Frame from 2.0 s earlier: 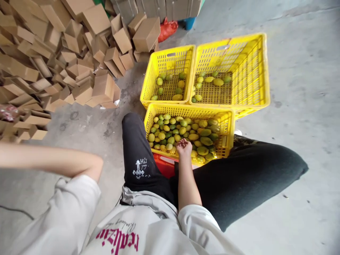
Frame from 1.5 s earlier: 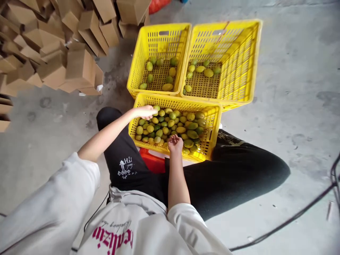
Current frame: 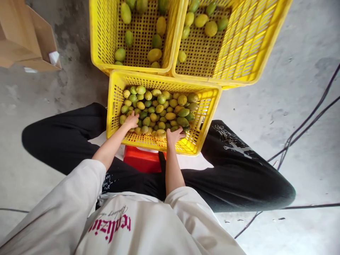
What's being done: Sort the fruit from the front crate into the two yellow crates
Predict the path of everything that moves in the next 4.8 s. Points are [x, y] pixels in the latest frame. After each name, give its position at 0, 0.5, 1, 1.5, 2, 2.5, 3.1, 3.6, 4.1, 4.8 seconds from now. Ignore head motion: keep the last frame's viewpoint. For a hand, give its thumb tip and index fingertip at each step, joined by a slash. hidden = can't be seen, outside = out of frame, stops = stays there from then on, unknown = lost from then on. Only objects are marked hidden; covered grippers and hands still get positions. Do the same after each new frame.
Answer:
pale yellow fruit: hidden hidden hidden [140, 110] [149, 98] [143, 102] [143, 103] [140, 102] [143, 106] [144, 108]
green fruit: hidden hidden hidden [147, 122] [205, 104] [206, 101] [193, 104] [187, 110] [186, 109] [177, 110]
left hand: [136, 126]/[138, 118] [136, 125]/[138, 116] [135, 129]/[139, 122] [135, 121]/[140, 108] [152, 99]/[146, 86] [149, 88]/[149, 94] [140, 86]/[146, 94] [141, 88]/[138, 94] [145, 86]/[145, 96] [151, 95]/[147, 97]
right hand: [169, 130]/[179, 127] [154, 135]/[151, 132] [147, 134]/[143, 126] [147, 124]/[149, 116] [205, 108]/[209, 95] [204, 98]/[205, 88] [197, 96]/[193, 92] [189, 96]/[184, 101] [193, 91]/[178, 93] [172, 97]/[174, 101]

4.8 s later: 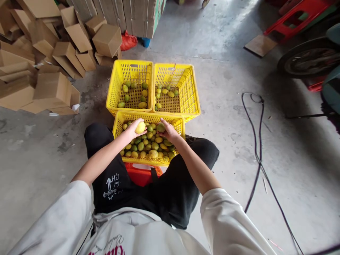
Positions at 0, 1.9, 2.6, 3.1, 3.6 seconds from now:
green fruit: [161, 127] [168, 125] stops
right hand: [156, 119]/[159, 123] [166, 115]/[167, 120] [167, 112]/[166, 121] [163, 114]/[161, 122] [164, 119]/[164, 122]

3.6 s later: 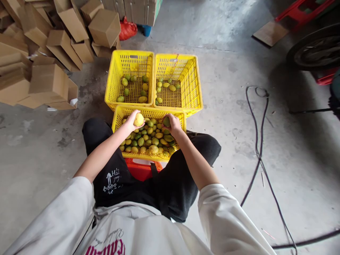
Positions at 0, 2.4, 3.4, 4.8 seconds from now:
right hand: [165, 114]/[164, 117] [165, 110]/[165, 114] [167, 112]/[171, 114] [165, 111]/[168, 115]

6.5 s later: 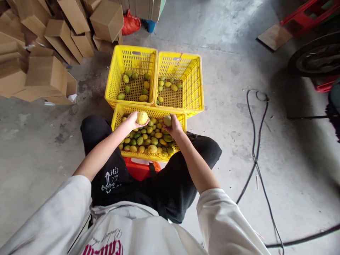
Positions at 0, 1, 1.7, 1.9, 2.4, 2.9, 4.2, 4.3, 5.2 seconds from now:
left hand: [140, 112]/[144, 112] [139, 110]/[142, 111] [139, 106]/[143, 110] [139, 109]/[145, 110] [145, 105]/[143, 110] [140, 110]/[143, 111] unknown
right hand: [168, 111]/[166, 117] [169, 111]/[167, 116] [166, 115]/[168, 117] [166, 115]/[167, 117] [162, 116]/[168, 117] [166, 114]/[168, 117] [160, 117]/[165, 118] stops

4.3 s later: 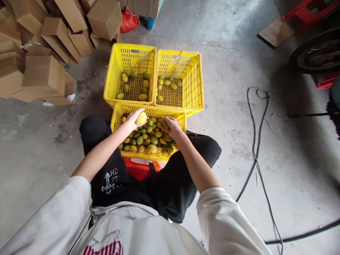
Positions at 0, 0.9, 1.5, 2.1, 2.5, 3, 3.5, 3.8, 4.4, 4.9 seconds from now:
right hand: [160, 116]/[164, 118] [161, 117]/[163, 118] [161, 114]/[164, 118] [160, 116]/[164, 117] [167, 113]/[165, 116] [164, 111]/[165, 116] [164, 110]/[165, 115] [161, 111]/[164, 115] [165, 111]/[164, 117] [160, 112]/[164, 116]

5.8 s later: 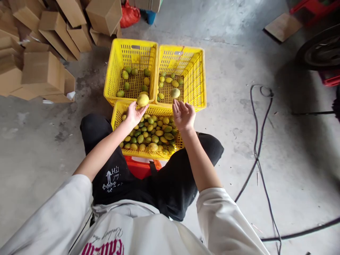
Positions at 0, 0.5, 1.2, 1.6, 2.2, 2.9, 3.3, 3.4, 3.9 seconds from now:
pale yellow fruit: [142, 101] [126, 85] stops
green fruit: [175, 93] hidden hidden hidden [173, 104] stops
dark green fruit: hidden hidden hidden hidden hidden [142, 125] [143, 126] [142, 126] [141, 116]
brownish yellow fruit: [153, 147] [153, 147] [153, 147] [153, 147] [153, 147] [152, 147] [152, 147] [152, 148] [151, 127]
left hand: [136, 101]/[141, 99] [130, 95]/[138, 90] [137, 100]/[147, 99] [142, 142]/[143, 140] [142, 139]/[143, 139] [144, 129]/[140, 124] [145, 127]/[141, 125] [145, 128]/[141, 125] [146, 121]/[142, 117]
right hand: [184, 103]/[182, 103] [184, 105]/[180, 101] [175, 107]/[166, 105] [154, 139]/[156, 138] [151, 141]/[152, 141] [154, 152]/[151, 146] [154, 152]/[150, 148] [154, 154]/[149, 149] [146, 131]/[148, 127]

